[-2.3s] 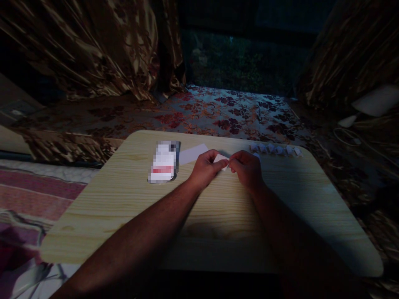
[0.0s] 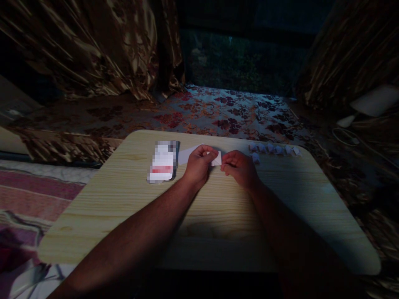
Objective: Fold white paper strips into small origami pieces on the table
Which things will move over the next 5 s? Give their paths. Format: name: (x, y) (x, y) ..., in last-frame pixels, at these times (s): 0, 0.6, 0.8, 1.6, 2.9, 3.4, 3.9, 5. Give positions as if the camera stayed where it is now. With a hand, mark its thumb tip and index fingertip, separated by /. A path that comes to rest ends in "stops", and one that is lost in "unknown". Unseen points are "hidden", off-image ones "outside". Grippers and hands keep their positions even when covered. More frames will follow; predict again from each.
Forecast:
small folded white paper piece: (216, 159) (218, 162) (218, 162) (218, 165) (224, 168) stops
left hand: (219, 153)/(213, 152) (220, 155)/(215, 152) (221, 156)/(216, 153) (222, 158)/(218, 155) (225, 164)/(223, 158) (225, 161)/(223, 158) (225, 161)/(223, 158) (224, 156)/(222, 159)

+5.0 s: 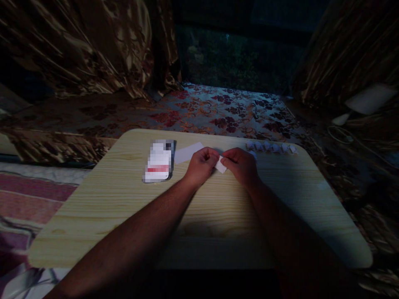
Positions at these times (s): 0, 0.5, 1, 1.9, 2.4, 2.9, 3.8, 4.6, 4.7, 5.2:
right hand: (221, 160)/(223, 157) (222, 161)/(224, 162) (223, 161)/(224, 163) stops

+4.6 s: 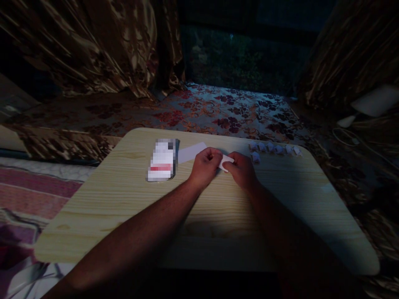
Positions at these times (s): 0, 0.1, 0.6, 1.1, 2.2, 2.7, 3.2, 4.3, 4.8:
left hand: (223, 154)/(221, 157) (223, 155)/(221, 157) (223, 155)/(222, 157) (223, 155)/(222, 157) (224, 154)/(223, 157) (227, 160)/(222, 152) (231, 162)/(224, 150) (227, 158)/(221, 148) (222, 157)/(223, 150)
right hand: (224, 165)/(225, 165) (225, 164)/(226, 165) (225, 164)/(226, 166) (226, 162)/(227, 166) (226, 160)/(228, 163) (228, 155)/(231, 157) (233, 151)/(236, 152) (230, 154)/(231, 154) (227, 158)/(228, 154)

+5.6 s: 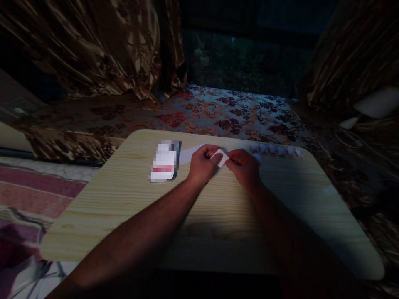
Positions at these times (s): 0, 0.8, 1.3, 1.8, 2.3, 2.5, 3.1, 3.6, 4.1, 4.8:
left hand: (223, 155)/(219, 150) (226, 158)/(223, 154) (225, 161)/(224, 163) (224, 160)/(222, 164) (224, 160)/(222, 164) (223, 160)/(222, 164) (222, 158)/(222, 161) stops

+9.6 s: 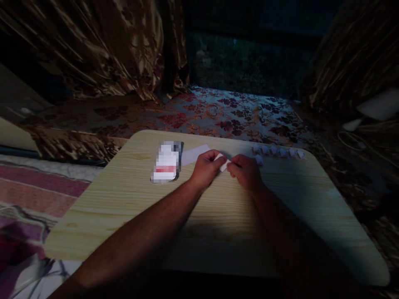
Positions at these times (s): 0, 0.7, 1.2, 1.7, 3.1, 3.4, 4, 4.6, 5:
small folded white paper piece: (223, 162) (223, 157) (223, 157) (224, 159) (226, 166) (225, 173) (227, 177) stops
left hand: (228, 157)/(225, 160) (226, 158)/(222, 152) (226, 159)/(225, 151) (226, 161)/(225, 150) (228, 163)/(227, 159) (229, 169)/(228, 163) (228, 175)/(228, 166) stops
right hand: (228, 165)/(230, 169) (229, 162)/(231, 162) (230, 162)/(227, 158) (231, 160)/(229, 160) (232, 164)/(230, 160) (230, 168)/(230, 168) (231, 171)/(230, 171) stops

